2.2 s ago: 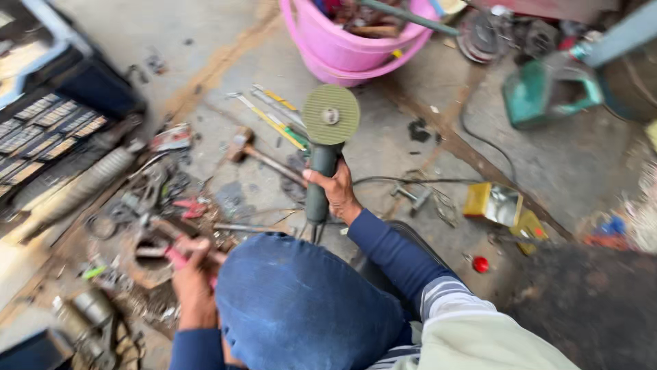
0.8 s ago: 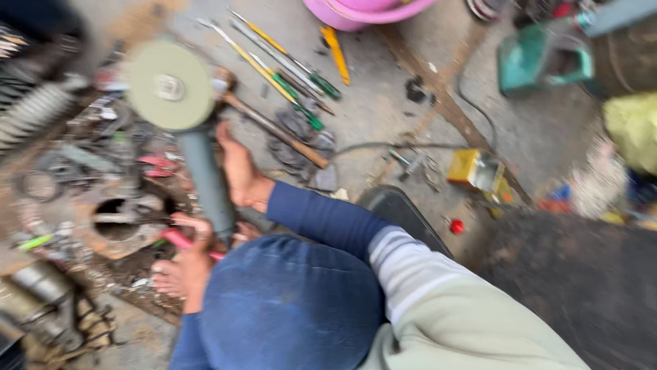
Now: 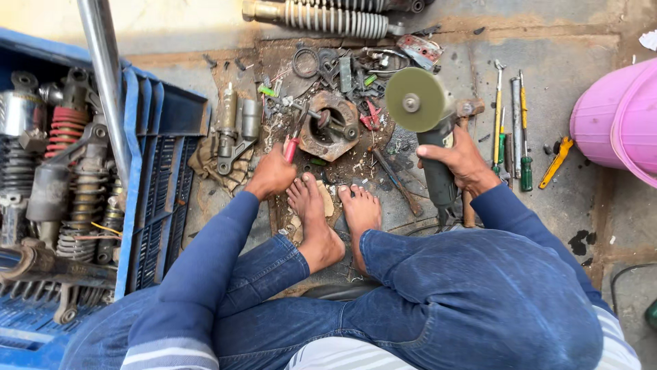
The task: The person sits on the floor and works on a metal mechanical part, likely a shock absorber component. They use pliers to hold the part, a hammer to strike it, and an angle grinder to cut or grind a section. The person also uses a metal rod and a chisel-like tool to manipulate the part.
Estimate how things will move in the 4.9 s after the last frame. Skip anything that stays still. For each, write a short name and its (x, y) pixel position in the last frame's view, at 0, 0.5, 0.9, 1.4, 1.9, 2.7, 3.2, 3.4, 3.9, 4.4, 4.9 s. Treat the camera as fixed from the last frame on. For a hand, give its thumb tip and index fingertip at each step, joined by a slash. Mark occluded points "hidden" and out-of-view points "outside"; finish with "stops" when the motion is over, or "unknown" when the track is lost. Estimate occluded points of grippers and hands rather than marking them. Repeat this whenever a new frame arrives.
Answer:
angle grinder: (432, 132) (377, 119) (367, 116) (359, 113) (356, 112) (356, 116) (357, 117) (358, 118) (359, 121) stops
shock absorber rod with eyelet end: (326, 120) (317, 118) (310, 119) (310, 119) (308, 118) (308, 121) stops
left hand: (290, 165)/(283, 154) (279, 160)/(277, 150) stops
right hand: (422, 151)/(423, 136) (367, 142)/(383, 107) (358, 139)/(375, 104) (352, 138)/(366, 102) (347, 137)/(364, 101) (347, 140)/(363, 102) (350, 143)/(363, 107) (351, 143)/(364, 109) (353, 144)/(368, 107) stops

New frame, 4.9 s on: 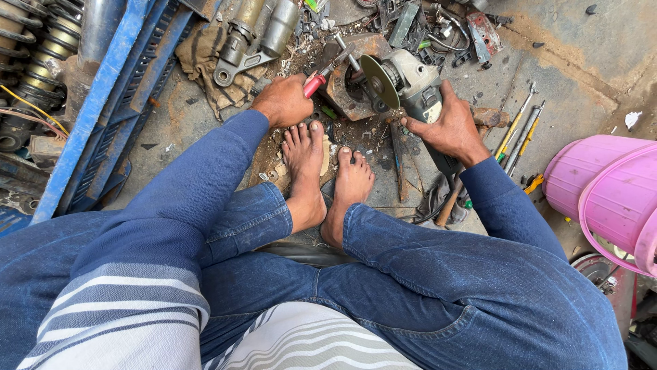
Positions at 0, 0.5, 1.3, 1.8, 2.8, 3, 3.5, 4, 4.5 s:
right hand: (406, 124)/(438, 85) (406, 125)/(435, 87) (407, 126)/(433, 89) (406, 127)/(428, 91) stops

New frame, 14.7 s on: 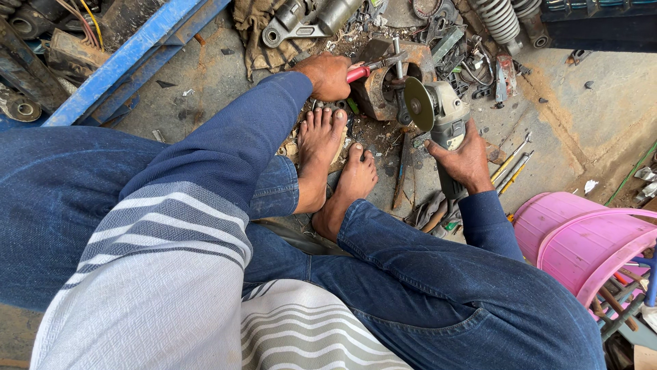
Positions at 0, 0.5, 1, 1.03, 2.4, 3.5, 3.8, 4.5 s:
angle grinder: (448, 127) (471, 129) (529, 157) (529, 159) (532, 165) (548, 187) (572, 236) (552, 339)
red-handled pliers: (369, 69) (368, 67) (361, 69) (361, 71) (357, 71) (356, 73) (358, 74) (351, 71)
shock absorber rod with eyelet end: (399, 81) (397, 81) (390, 86) (390, 85) (384, 88) (381, 87) (378, 87) (357, 71)
left hand: (336, 91)/(341, 73) (338, 87)/(341, 74) (337, 87)/(345, 73) (337, 87)/(345, 73) (340, 93)/(346, 71) (343, 94)/(350, 73) (347, 99)/(356, 77) (351, 106)/(354, 95)
right hand: (429, 146)/(453, 116) (435, 144)/(459, 114) (461, 166)/(473, 153) (460, 167)/(472, 153) (497, 172)/(462, 158) (480, 190)/(466, 178) (481, 223)/(481, 211) (491, 308)/(485, 298)

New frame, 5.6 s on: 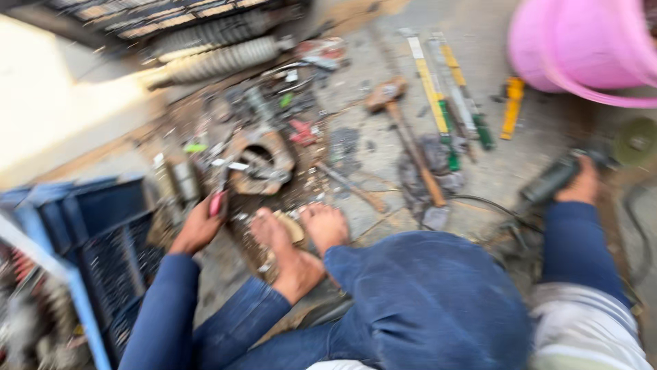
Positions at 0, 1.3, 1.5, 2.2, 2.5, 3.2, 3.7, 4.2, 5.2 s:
angle grinder: (593, 160) (517, 207) (517, 207) hidden hidden hidden hidden hidden hidden
red-handled pliers: (220, 190) (192, 207) (201, 217) (206, 256) stops
shock absorber rod with eyelet end: (257, 171) (246, 170) stops
left hand: (228, 211)/(222, 192) (183, 235)/(188, 229) (192, 245)/(196, 239) (263, 317)/(233, 278) (277, 325)/(259, 315) outside unknown
right hand: (585, 137)/(584, 138) (257, 195)/(254, 177) (263, 197)/(263, 171) (212, 149)/(198, 80) (218, 307)/(203, 281) outside outside outside (183, 355)/(162, 325)

